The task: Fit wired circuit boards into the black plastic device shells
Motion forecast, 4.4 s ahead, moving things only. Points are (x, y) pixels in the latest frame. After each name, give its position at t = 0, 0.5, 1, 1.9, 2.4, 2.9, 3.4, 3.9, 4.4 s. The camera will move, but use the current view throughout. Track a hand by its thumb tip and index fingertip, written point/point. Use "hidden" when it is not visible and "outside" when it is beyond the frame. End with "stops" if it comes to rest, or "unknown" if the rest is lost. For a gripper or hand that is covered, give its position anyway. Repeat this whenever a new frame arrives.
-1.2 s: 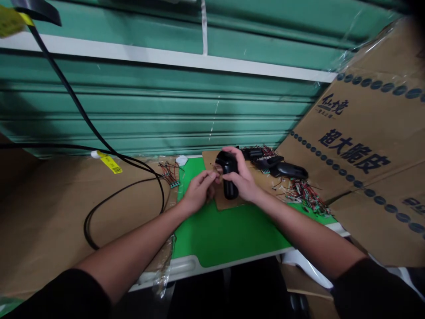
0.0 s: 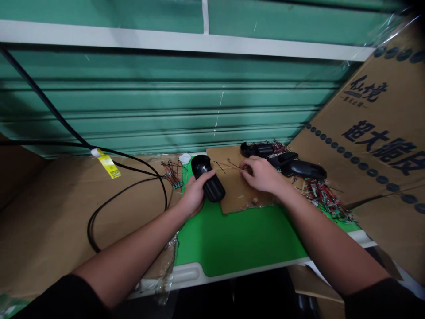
small wired circuit board: (239, 167) (235, 169) (224, 180) (224, 179) (226, 180) (222, 181) stops
left hand: (217, 172)/(212, 173) (224, 180)/(219, 177) stops
right hand: (244, 171)/(240, 169) (232, 173)/(238, 170) (221, 185)/(228, 179) (222, 185)/(226, 177) (221, 187)/(232, 179) (222, 185)/(228, 180) stops

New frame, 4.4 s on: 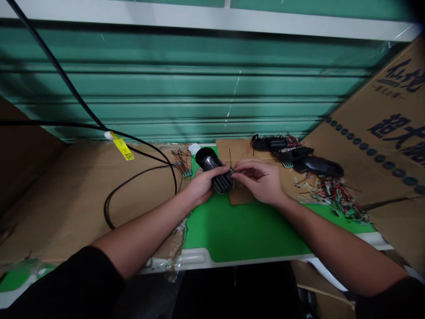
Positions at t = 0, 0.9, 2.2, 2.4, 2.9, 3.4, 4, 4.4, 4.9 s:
black plastic device shell: (214, 169) (217, 171) (228, 180) (229, 180) (229, 180) (228, 180) (223, 172) (222, 174) (228, 181)
left hand: (231, 168)/(225, 164) (234, 171)/(228, 166) (230, 191)/(237, 181) (230, 190)/(237, 179) (226, 191)/(231, 179) (226, 191)/(234, 172) (217, 161)/(229, 164) (223, 160)/(230, 164) (235, 183)/(234, 170)
right hand: (233, 176)/(235, 173) (232, 179)/(233, 173) (235, 180)/(234, 174) (235, 181)/(233, 173) (232, 179)/(238, 172) (232, 180)/(234, 171) (239, 194)/(236, 177) (241, 176)/(236, 170) (243, 169)/(240, 168)

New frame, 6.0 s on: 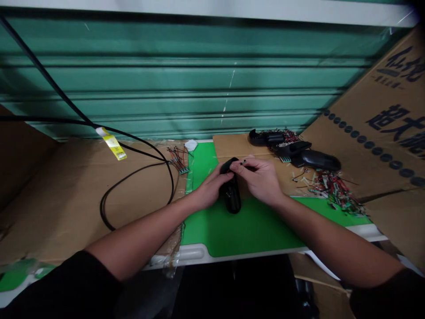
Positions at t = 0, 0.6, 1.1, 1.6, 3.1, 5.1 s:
black plastic device shell: (230, 185) (229, 187) (228, 185) (227, 183) (158, 234) hidden
black plastic device shell: (294, 148) (294, 148) (294, 148) (294, 148) (294, 148) (280, 150)
left hand: (233, 173)/(238, 162) (231, 174)/(237, 171) (228, 174)/(233, 166) (228, 170)/(232, 163) (201, 218)/(185, 178) unknown
right hand: (230, 165)/(233, 170) (239, 163)/(238, 152) (236, 168)/(232, 167) (231, 178)/(224, 171) (224, 237)/(233, 149) (278, 153)/(283, 149)

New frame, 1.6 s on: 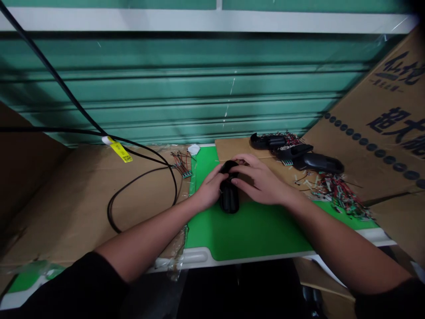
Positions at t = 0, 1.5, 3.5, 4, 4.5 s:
black plastic device shell: (229, 186) (164, 236) hidden hidden hidden
black plastic device shell: (296, 152) (296, 152) (283, 154) (257, 174) (249, 174)
left hand: (230, 173)/(234, 167) (204, 221)/(189, 182) unknown
right hand: (234, 181)/(227, 175) (227, 239)/(234, 153) (279, 157)/(285, 152) (243, 167)/(252, 169) (238, 186)/(237, 174)

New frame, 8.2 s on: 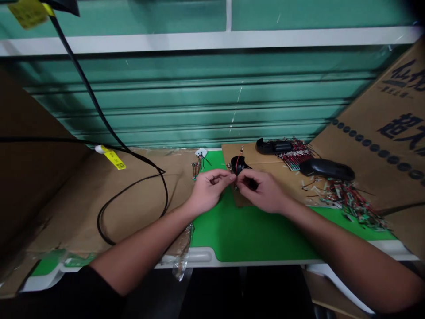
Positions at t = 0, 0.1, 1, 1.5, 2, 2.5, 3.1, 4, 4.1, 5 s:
black plastic device shell: (243, 171) (243, 171) (243, 171) (243, 171) (243, 171) (243, 171) (243, 171) (227, 175) stops
small wired circuit board: (236, 179) (235, 179) (234, 186) (238, 176) (237, 176) (233, 175) (249, 162) (240, 170) (240, 169) (240, 174)
left hand: (241, 178)/(236, 179) (238, 175)/(230, 180) (230, 172)/(226, 177) (227, 169)/(224, 173) (238, 178)/(234, 179) (233, 175)/(232, 175) (235, 175)/(230, 178) (238, 185)/(229, 183) (239, 186)/(230, 184) (244, 194)/(230, 189)
right hand: (239, 186)/(241, 190) (239, 185)/(240, 188) (238, 188)/(239, 191) (241, 175)/(242, 179) (240, 173)/(238, 173) (235, 179)/(236, 174) (247, 166)/(248, 161) (239, 175)/(239, 168) (240, 173)/(239, 166) (240, 183)/(244, 178)

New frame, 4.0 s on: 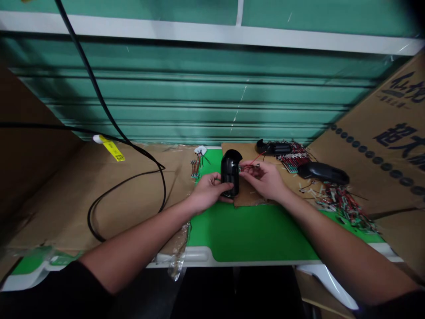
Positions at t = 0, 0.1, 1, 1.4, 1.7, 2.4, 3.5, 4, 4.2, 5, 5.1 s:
black plastic device shell: (230, 174) (232, 173) (234, 176) (234, 175) (234, 173) (235, 175) (236, 175) (234, 178) (232, 179) (222, 177) (223, 179)
small wired circuit board: (240, 169) (240, 169) (240, 174) (240, 172) (240, 171) (242, 172) (243, 173) (241, 176) (240, 178) (229, 174) (232, 177)
left hand: (238, 184)/(228, 182) (239, 186)/(229, 184) (244, 193)/(230, 189) (244, 193)/(229, 188) (243, 192)/(228, 187) (242, 194)/(231, 188) (242, 194)/(231, 188) (240, 190)/(231, 181) (242, 191)/(236, 180) (236, 184)/(227, 176) (237, 187)/(226, 174)
right hand: (239, 174)/(239, 167) (240, 173)/(239, 166) (240, 183)/(243, 178) (241, 174)/(240, 172) (240, 174)/(246, 172) (237, 174)/(244, 179) (239, 172)/(246, 179) (238, 174)/(244, 181) (237, 176)/(241, 183) (244, 173)/(248, 164) (244, 175)/(245, 171)

